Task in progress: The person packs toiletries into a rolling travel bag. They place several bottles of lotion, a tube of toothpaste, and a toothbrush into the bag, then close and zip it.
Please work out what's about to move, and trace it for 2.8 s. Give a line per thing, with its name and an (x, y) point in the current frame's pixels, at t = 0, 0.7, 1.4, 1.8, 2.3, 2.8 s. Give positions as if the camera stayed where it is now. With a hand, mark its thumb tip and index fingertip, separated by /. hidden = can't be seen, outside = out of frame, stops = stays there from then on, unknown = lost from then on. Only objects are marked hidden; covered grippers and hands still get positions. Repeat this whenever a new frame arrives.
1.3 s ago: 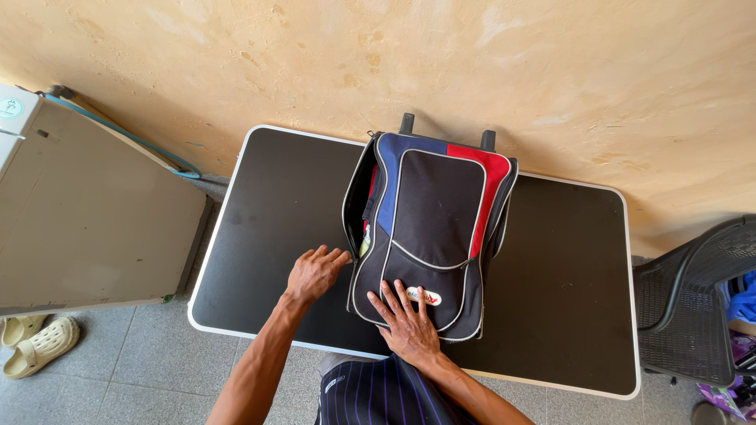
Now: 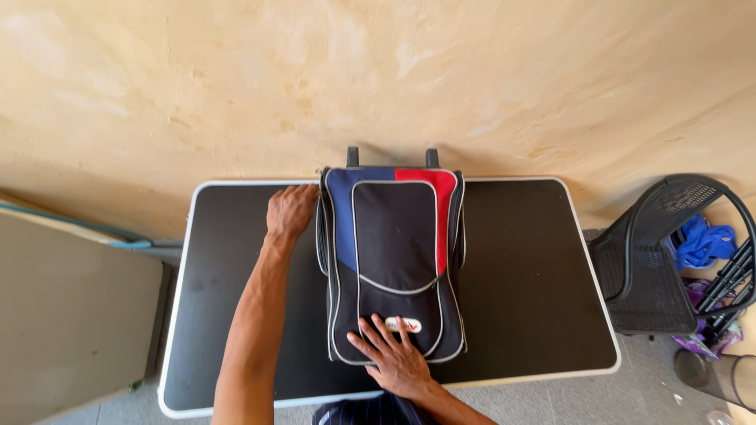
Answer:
black, blue and red rolling travel bag: (393, 262) (391, 266) (407, 279) stops
left hand: (317, 192)/(313, 192) (325, 192)/(311, 182) (374, 285)/(357, 260) (364, 276)/(334, 266) (365, 278)/(335, 268) (382, 285)/(363, 258)
right hand: (367, 375)/(352, 335) (357, 367)/(360, 327) (429, 296)/(451, 264) (441, 274)/(455, 248) (444, 272)/(457, 247) (435, 282)/(442, 256)

